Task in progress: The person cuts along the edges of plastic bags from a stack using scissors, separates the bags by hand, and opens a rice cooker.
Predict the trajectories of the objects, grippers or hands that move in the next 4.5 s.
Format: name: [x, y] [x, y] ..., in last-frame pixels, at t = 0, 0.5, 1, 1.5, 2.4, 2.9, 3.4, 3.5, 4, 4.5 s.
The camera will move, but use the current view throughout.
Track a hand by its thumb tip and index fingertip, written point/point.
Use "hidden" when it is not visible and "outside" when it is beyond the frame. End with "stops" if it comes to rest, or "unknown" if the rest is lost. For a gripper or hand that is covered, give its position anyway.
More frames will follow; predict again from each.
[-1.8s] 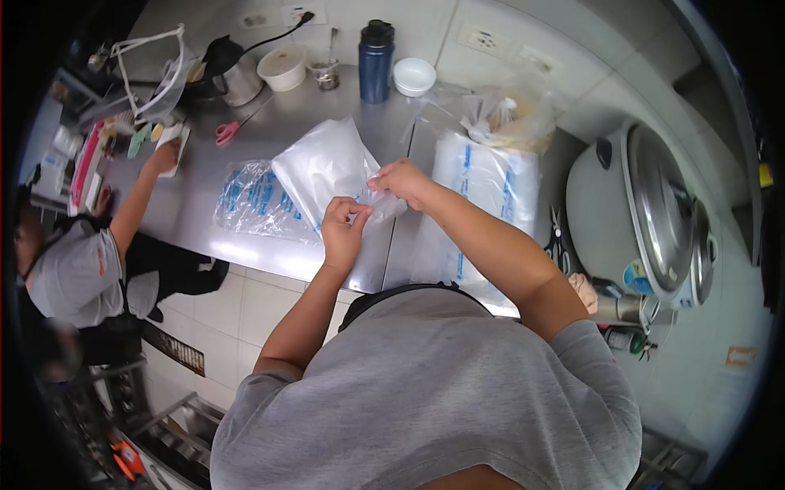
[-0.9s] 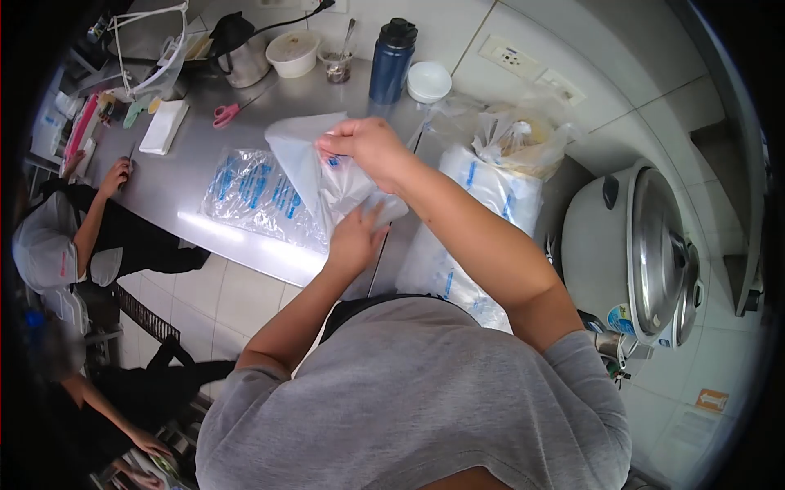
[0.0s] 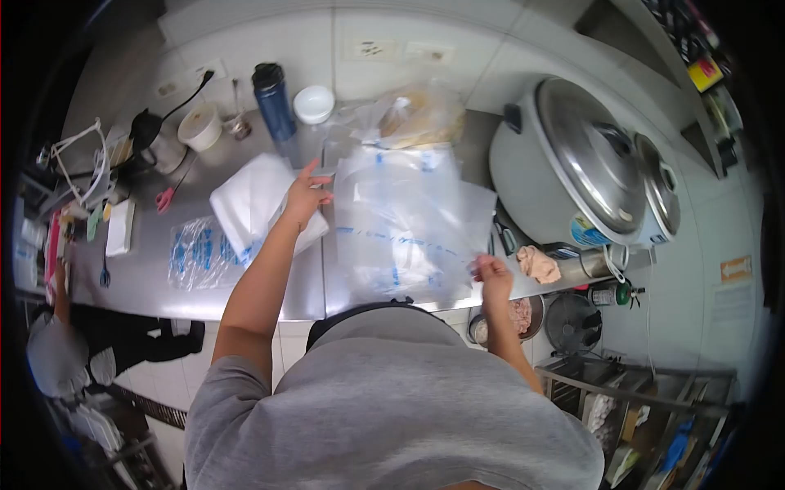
clear plastic bag with blue print: [411, 230] [410, 247] [400, 250] [400, 261] [479, 239] [399, 229] [403, 243] [405, 243] [414, 248] [419, 248]
black-handled kitchen scissors: [502, 230] [502, 230] [502, 230] [502, 230] [502, 230] [502, 230] [493, 232] [493, 233] [498, 300] [484, 290]
left hand: [328, 192]/[316, 166] [454, 291]/[458, 248] [415, 231]/[419, 221] [450, 263]/[472, 261] [397, 180]/[406, 176] [375, 294]/[380, 288] [401, 274]/[407, 254] [425, 264]/[434, 244] [460, 243]/[457, 240] [462, 254]/[457, 252]
right hand: [481, 258]/[476, 258] [486, 266]/[485, 268] [467, 253]/[474, 266] [462, 252]/[494, 216] [568, 236]/[576, 242] [462, 267]/[466, 254] [494, 262]/[507, 247] [495, 262]/[509, 246] [525, 307]/[478, 305] [493, 293]/[471, 303]

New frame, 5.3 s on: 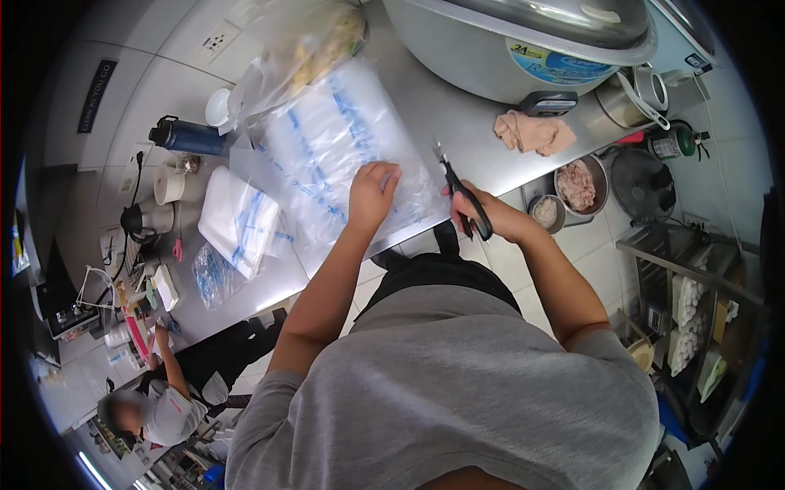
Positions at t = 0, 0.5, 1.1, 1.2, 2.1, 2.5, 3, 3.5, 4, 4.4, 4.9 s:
clear plastic bag with blue print: [337, 196] [333, 195] [332, 192] [332, 192] [327, 190] [329, 188] [328, 187] [331, 183] [347, 166] [349, 161] [331, 172]
black-handled kitchen scissors: [457, 187] [432, 203] [426, 187] [424, 184] [419, 176] [422, 172] [427, 181] [430, 187] [431, 166] [424, 130] [392, 119]
left hand: [401, 177]/[395, 167] [394, 173]/[387, 168] [405, 178]/[394, 158] [401, 175]/[392, 156] [405, 176]/[385, 146] [400, 167]/[388, 148] [400, 171]/[398, 170] [406, 181]/[404, 180] [419, 216]/[421, 210] [410, 239]/[416, 231] [398, 258]/[403, 254]
right hand: [453, 197]/[444, 199] [454, 196]/[431, 230] [451, 183]/[420, 212] [449, 180]/[420, 211] [441, 166]/[414, 201] [445, 163]/[416, 197] [455, 171]/[419, 210] [451, 182]/[422, 211] [446, 156]/[410, 182] [430, 124]/[422, 160] [389, 117]/[388, 136]

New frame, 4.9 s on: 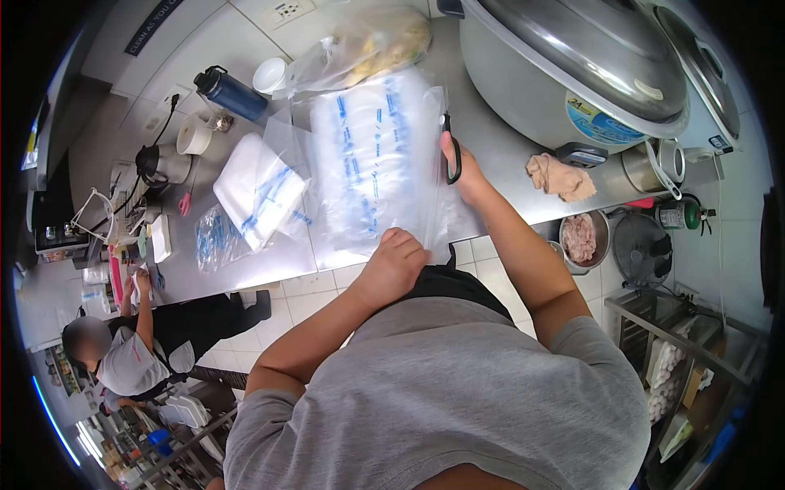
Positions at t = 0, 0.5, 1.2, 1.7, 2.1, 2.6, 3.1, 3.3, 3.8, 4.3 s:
clear plastic bag with blue print: [378, 165] [373, 171] [366, 182] [365, 188] [365, 188] [368, 189] stops
black-handled kitchen scissors: [446, 132] [433, 99] [485, 213] [453, 223] [462, 223] [466, 225] [473, 233] [469, 230] [462, 217] [463, 216]
left hand: [420, 262]/[427, 259] [404, 269]/[401, 268] [414, 206]/[412, 196] [415, 196]/[402, 191] [406, 185]/[401, 187] [425, 208]/[423, 203] [417, 195]/[414, 191] [413, 191]/[411, 190] [429, 198]/[420, 188] [430, 196]/[435, 193]
right hand: [442, 131]/[432, 148] [413, 121]/[425, 108] [483, 229]/[473, 224] [461, 234]/[446, 243] [475, 229]/[458, 244] [478, 231]/[462, 246] [484, 236]/[467, 254] [487, 236]/[461, 251] [467, 224]/[459, 237] [469, 218]/[454, 234]

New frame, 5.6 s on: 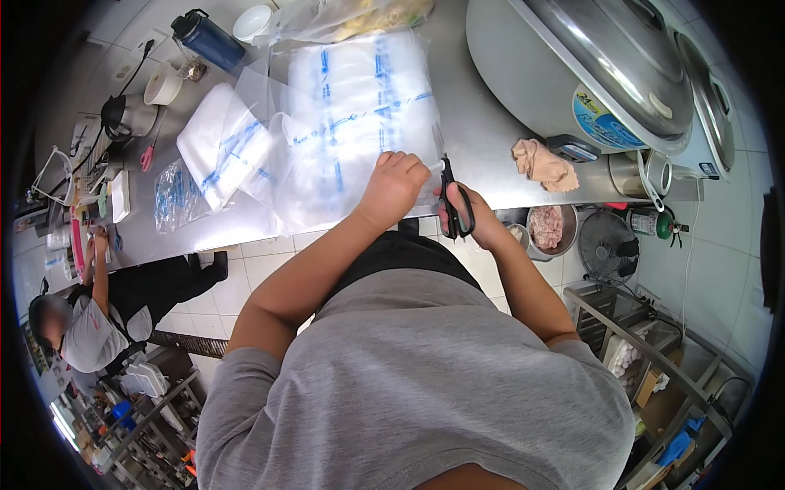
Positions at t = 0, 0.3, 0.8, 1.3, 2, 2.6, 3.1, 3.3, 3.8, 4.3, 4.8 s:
clear plastic bag with blue print: [356, 157] [364, 158] [368, 160] [365, 163] [376, 164] [354, 132] [354, 135] [351, 132] [345, 137] [349, 132] [351, 131]
black-handled kitchen scissors: [449, 180] [458, 187] [462, 180] [462, 181] [469, 154] [486, 168] [476, 203] [461, 212] [440, 224] [447, 219] [450, 213]
left hand: [423, 180]/[425, 177] [435, 194]/[434, 193] [443, 210]/[444, 207] [435, 210]/[438, 206] [439, 231]/[442, 228] [322, 211]/[326, 209] [395, 179]/[394, 172] [397, 171]/[394, 169] [398, 171]/[393, 173] [416, 188]/[413, 178] [425, 187]/[425, 173]
right hand: [450, 181]/[436, 198] [472, 186]/[447, 214] [461, 182]/[452, 199] [470, 178]/[452, 206] [464, 151]/[460, 169] [480, 174]/[473, 182] [471, 225]/[467, 213] [461, 237]/[456, 228] [439, 243]/[436, 246] [459, 227]/[435, 237] [467, 224]/[438, 230]

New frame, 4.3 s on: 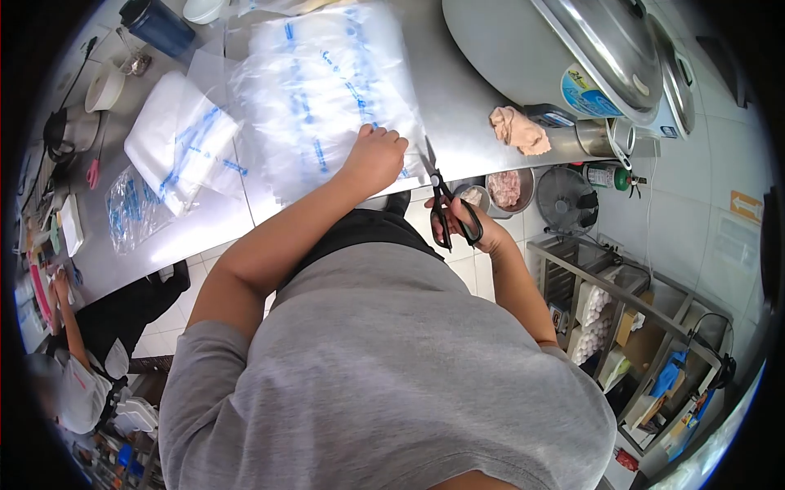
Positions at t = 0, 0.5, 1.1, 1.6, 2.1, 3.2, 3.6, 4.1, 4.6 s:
clear plastic bag with blue print: [325, 108] [329, 107] [329, 104] [346, 106] [349, 110] [362, 113] [365, 93] [356, 90] [351, 94]
black-handled kitchen scissors: [440, 190] [445, 184] [432, 179] [436, 159] [436, 107] [420, 124] [420, 116] [421, 122] [449, 131]
left hand: [402, 161]/[397, 152] [411, 160]/[410, 145] [403, 155]/[403, 150] [416, 187]/[416, 183] [392, 198]/[396, 200] [389, 68]/[394, 55] [434, 47]/[426, 44] [411, 19]/[407, 12] [397, 106]/[390, 105]
right hand: [458, 197]/[427, 209] [468, 193]/[430, 201] [456, 191]/[415, 198] [454, 166]/[415, 177] [447, 111]/[418, 123] [390, 139]/[396, 130] [393, 143]/[400, 122] [430, 127]/[398, 135] [465, 137]/[426, 141]

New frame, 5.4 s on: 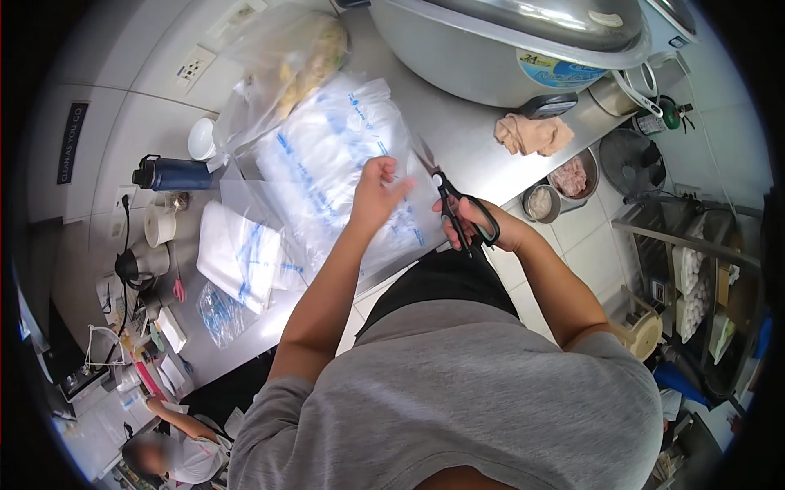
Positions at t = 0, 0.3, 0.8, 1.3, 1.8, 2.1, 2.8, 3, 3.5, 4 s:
black-handled kitchen scissors: [445, 190] [472, 186] [450, 213] [425, 155] [415, 160] [407, 165] [408, 154] [401, 147] [375, 91] [447, 137]
left hand: [410, 183]/[395, 170] [423, 223]/[419, 209] [387, 201]/[390, 199] [405, 211]/[391, 178] [361, 121]/[333, 96] [363, 95]/[359, 95] [404, 201]/[375, 170] unknown
right hand: [467, 197]/[436, 211] [492, 195]/[458, 207] [471, 216]/[439, 236] [432, 153]/[418, 177] [431, 169]/[410, 178] [409, 170]/[401, 182] [417, 155]/[400, 171] [415, 144]/[393, 164] [371, 95]/[374, 108] [450, 162]/[461, 129]

